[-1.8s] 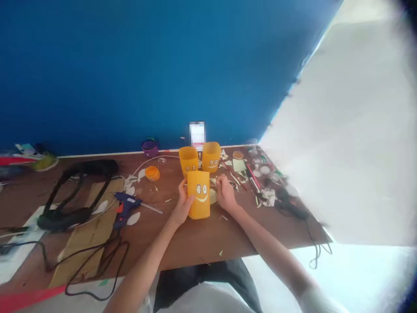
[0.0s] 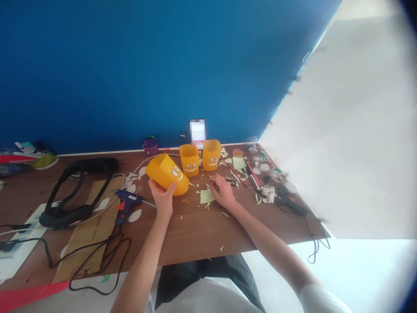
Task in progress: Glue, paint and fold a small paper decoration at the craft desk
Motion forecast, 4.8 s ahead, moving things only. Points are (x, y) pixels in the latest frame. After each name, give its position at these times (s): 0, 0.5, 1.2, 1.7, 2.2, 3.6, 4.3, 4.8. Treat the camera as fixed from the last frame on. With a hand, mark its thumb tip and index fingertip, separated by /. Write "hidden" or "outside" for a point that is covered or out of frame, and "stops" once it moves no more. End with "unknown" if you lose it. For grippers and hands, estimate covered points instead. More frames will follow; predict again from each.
yellow smiley-face container: (167, 175) (159, 172) (169, 164) stops
blue hot glue gun: (128, 201) (128, 201) (128, 201) (129, 200) (116, 204) (185, 200) stops
thin red paintbrush: (251, 175) (251, 175) (251, 175) (251, 175) (251, 175) (243, 158) (240, 161) (244, 159)
left hand: (175, 182)/(158, 173) (171, 178)/(146, 172) (176, 182)/(153, 169) (134, 205)/(122, 207) (126, 213)/(115, 209) (186, 207)/(186, 201) (188, 217)/(185, 200) (190, 218)/(186, 201)
right hand: (211, 184)/(209, 184) (212, 185)/(208, 185) (213, 186)/(207, 186) (212, 186)/(208, 186) (225, 176)/(221, 174) (245, 166)/(242, 163) (239, 162)/(240, 170) (243, 169)/(244, 160)

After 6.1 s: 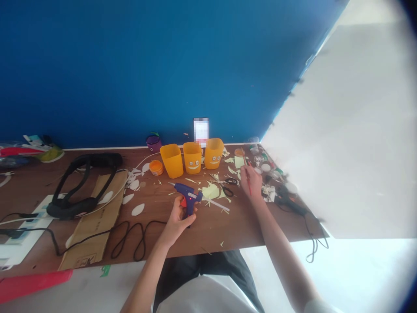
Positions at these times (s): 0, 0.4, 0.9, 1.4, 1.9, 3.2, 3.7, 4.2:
blue hot glue gun: (189, 195) (176, 198) (215, 204) (242, 202) (258, 208) (225, 195) (222, 196) (233, 195)
thin red paintbrush: (247, 172) (251, 196) (229, 211) (246, 217) (261, 219) (232, 210) (228, 209) (232, 208)
small orange paint jar: (156, 167) (156, 167) (156, 167) (156, 167) (155, 168) (184, 191) (189, 194) (193, 195)
left hand: (195, 215)/(189, 199) (187, 211)/(177, 200) (208, 211)/(212, 203) (201, 207)/(203, 200) (161, 175)/(144, 168) (183, 198)/(180, 185) (187, 201)/(188, 187) (196, 201)/(191, 189)
right hand: (243, 170)/(240, 169) (248, 187)/(240, 184) (218, 221)/(220, 204) (232, 208)/(231, 205) (243, 212)/(243, 215) (226, 202)/(223, 216) (222, 202)/(221, 216) (234, 202)/(232, 215)

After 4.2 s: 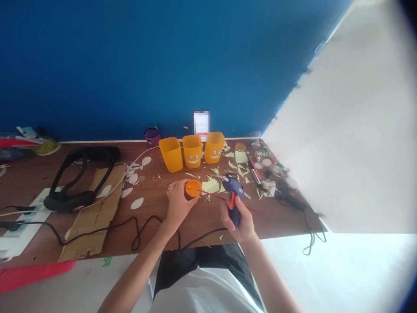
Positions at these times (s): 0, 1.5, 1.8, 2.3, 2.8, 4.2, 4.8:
blue hot glue gun: (233, 189) (238, 201) (237, 205) (244, 198) (238, 202) (242, 191) (244, 188)
thin red paintbrush: (233, 203) (243, 210) (245, 212) (246, 209) (242, 209) (243, 203) (239, 196)
small orange paint jar: (193, 189) (203, 195) stops
left hand: (196, 195)/(191, 182) (205, 207)/(202, 188) stops
right hand: (235, 196)/(232, 209) (235, 207)/(235, 218) (233, 211)/(231, 219) (241, 204)/(237, 214) (235, 207)/(232, 214) (240, 195)/(234, 202) (242, 190)/(236, 193)

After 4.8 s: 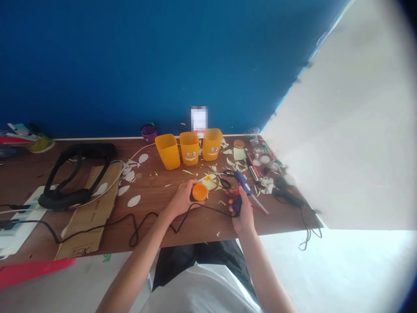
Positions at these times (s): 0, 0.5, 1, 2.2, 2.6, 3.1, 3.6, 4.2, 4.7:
blue hot glue gun: (242, 185) (242, 184) (249, 184) (234, 185) (245, 185) (241, 186) (233, 188) (233, 190) (239, 191)
thin red paintbrush: (236, 194) (235, 193) (236, 194) (235, 199) (233, 193) (239, 198) (238, 199) (239, 201) (242, 201)
small orange paint jar: (199, 192) (199, 192) (195, 189) (195, 187) (193, 186) (196, 189) stops
left hand: (203, 203)/(199, 186) (204, 203)/(199, 186) (200, 197)/(195, 182) (198, 194)/(194, 179) (198, 193)/(193, 179) (201, 200)/(195, 183) stops
right hand: (240, 188)/(234, 190) (240, 187)/(235, 189) (247, 189)/(241, 194) (234, 192)/(226, 199) (244, 190)/(234, 195) (237, 191)/(232, 197) (229, 194)/(226, 198) (227, 198)/(229, 204) (234, 197)/(231, 201)

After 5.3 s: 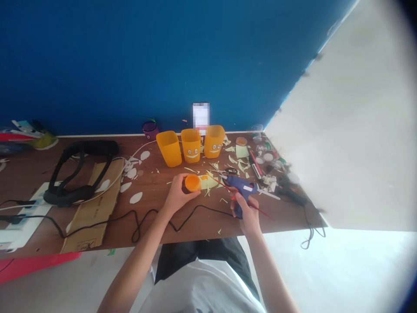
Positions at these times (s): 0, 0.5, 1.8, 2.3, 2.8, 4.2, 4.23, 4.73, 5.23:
blue hot glue gun: (242, 188) (242, 190) (212, 205) (192, 201) (187, 197) (191, 182) (191, 182) (190, 183) (188, 190)
thin red paintbrush: (242, 197) (241, 201) (221, 212) (228, 211) (238, 202) (235, 202) (235, 202) (246, 203) (246, 158)
small orange paint jar: (192, 183) (154, 168) (151, 165) stops
left hand: (198, 191)/(191, 177) (163, 174)/(151, 164) (222, 218)/(220, 210) (209, 206)/(204, 198) (200, 195)/(199, 196) (200, 188)/(200, 184) (200, 188)/(200, 184) (199, 188)/(199, 184) (199, 190)/(198, 192)
right hand: (237, 194)/(232, 197) (236, 197)/(231, 199) (212, 214)/(215, 197) (228, 220)/(224, 199) (239, 194)/(235, 199) (229, 197)/(227, 196) (229, 198)/(227, 196) (242, 198)/(234, 195) (244, 152)/(243, 150)

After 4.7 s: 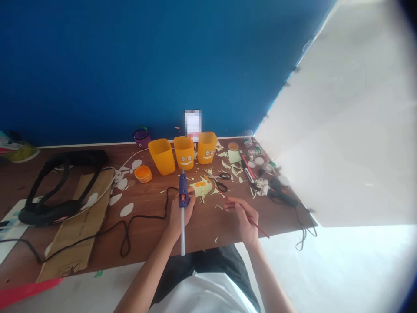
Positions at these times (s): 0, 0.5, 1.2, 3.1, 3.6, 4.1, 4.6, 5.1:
blue hot glue gun: (183, 191) (181, 199) (182, 196) (216, 184) stops
thin red paintbrush: (240, 210) (237, 163) (230, 156) stops
left hand: (193, 196)/(193, 192) (193, 198)/(192, 201) (193, 197)/(191, 202) (229, 188)/(221, 174) unknown
right hand: (235, 204)/(228, 202) (235, 158)/(234, 156) (236, 172)/(226, 164) unknown

